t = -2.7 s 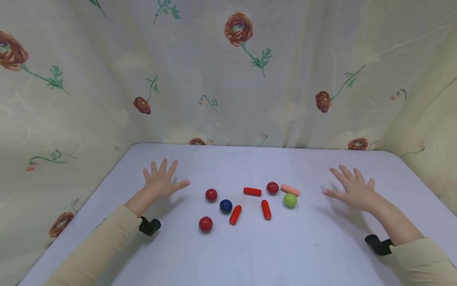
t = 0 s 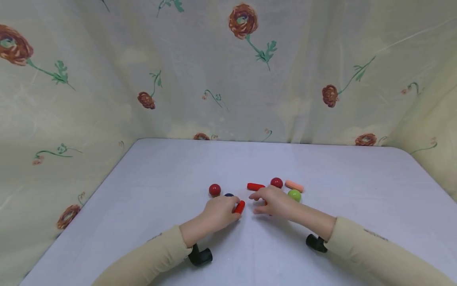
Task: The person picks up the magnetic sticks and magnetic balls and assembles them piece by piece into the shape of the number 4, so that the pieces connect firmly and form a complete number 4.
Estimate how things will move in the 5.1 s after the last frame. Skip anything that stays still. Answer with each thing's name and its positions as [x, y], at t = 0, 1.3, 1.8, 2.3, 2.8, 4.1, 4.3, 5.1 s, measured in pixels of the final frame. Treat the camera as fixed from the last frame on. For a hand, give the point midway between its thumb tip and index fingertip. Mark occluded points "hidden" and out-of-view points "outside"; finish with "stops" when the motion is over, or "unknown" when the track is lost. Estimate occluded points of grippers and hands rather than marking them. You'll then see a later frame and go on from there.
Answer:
red magnetic stick: [240, 208] [247, 218] [247, 219] [247, 219] [247, 219] [252, 218] [253, 218] [256, 219]
green magnetic ball: [294, 195] [294, 197] [297, 199] [295, 202] [286, 215] [273, 220] stops
left hand: [244, 206] [247, 213] [249, 215] [248, 216] [248, 215] [252, 213] [254, 213] [256, 215]
right hand: [255, 201] [291, 192] [295, 196] [293, 199] [285, 211] [273, 216] stops

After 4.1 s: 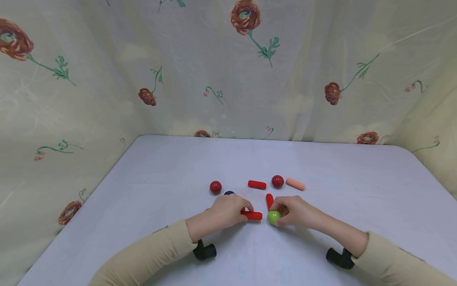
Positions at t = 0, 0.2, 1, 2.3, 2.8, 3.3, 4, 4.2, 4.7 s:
left hand: [253, 211] [255, 211] [257, 213] [272, 199] [271, 199] [271, 198] [266, 189] [254, 185] [239, 188]

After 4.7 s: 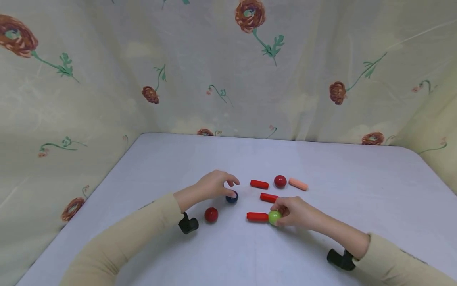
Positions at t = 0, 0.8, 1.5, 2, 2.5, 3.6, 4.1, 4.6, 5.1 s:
green magnetic ball: [275, 218] [275, 218] [274, 218] [275, 217] [275, 217] [274, 217] [275, 216] [272, 214] [265, 209]
blue magnetic ball: [232, 197] [233, 198] [235, 203] [239, 211] [241, 212] [240, 211] [240, 211] [238, 219] [242, 232]
left hand: [241, 187] [239, 194] [242, 199] [245, 206] [246, 206] [232, 192] [243, 204] [243, 213] [246, 226]
right hand: [274, 214] [275, 214] [274, 214] [274, 213] [274, 213] [274, 213] [274, 213] [272, 210] [270, 203]

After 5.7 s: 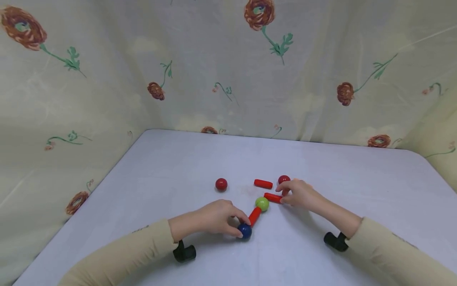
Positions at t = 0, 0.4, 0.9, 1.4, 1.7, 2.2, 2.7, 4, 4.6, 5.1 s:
red magnetic stick: [254, 216] [253, 213] [252, 211] [252, 206] stops
green magnetic ball: [262, 204] [258, 201] [258, 198] [256, 193] stops
red magnetic stick: [273, 198] [273, 198] [273, 197] [276, 200] [274, 206] [268, 219] [265, 224] stops
blue magnetic ball: [245, 231] [245, 229] [246, 227] [246, 222] stops
left hand: [249, 225] [250, 224] [250, 222] [251, 217] stops
right hand: [280, 194] [276, 195] [277, 194] [280, 197] [278, 203] [273, 215] [270, 220] [287, 183] [285, 177] [284, 180]

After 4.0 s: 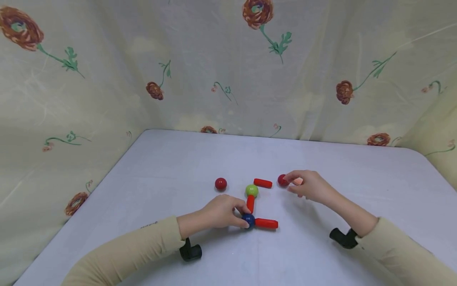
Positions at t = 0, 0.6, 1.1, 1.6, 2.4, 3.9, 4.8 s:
red magnetic ball: [283, 180] [283, 181] [283, 182] [284, 184] [288, 203] [286, 226] [286, 228]
right hand: [286, 183] [284, 176] [283, 179] [283, 181] [286, 199] [286, 222] [287, 223]

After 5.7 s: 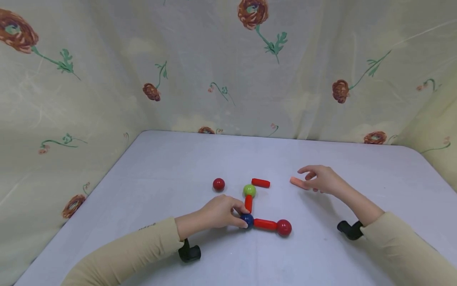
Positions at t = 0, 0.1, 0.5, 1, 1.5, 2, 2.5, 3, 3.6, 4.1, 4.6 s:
peach magnetic stick: [298, 183] [298, 183] [297, 184] [296, 186] [298, 190] [293, 199] [287, 206] [284, 208] stops
left hand: [251, 216] [251, 216] [251, 217] [251, 217] [254, 215] [269, 216] [270, 218] [270, 220] [270, 220] [278, 219] [280, 219]
right hand: [299, 177] [300, 177] [297, 178] [295, 181] [296, 185] [291, 194] [286, 200] [284, 202] stops

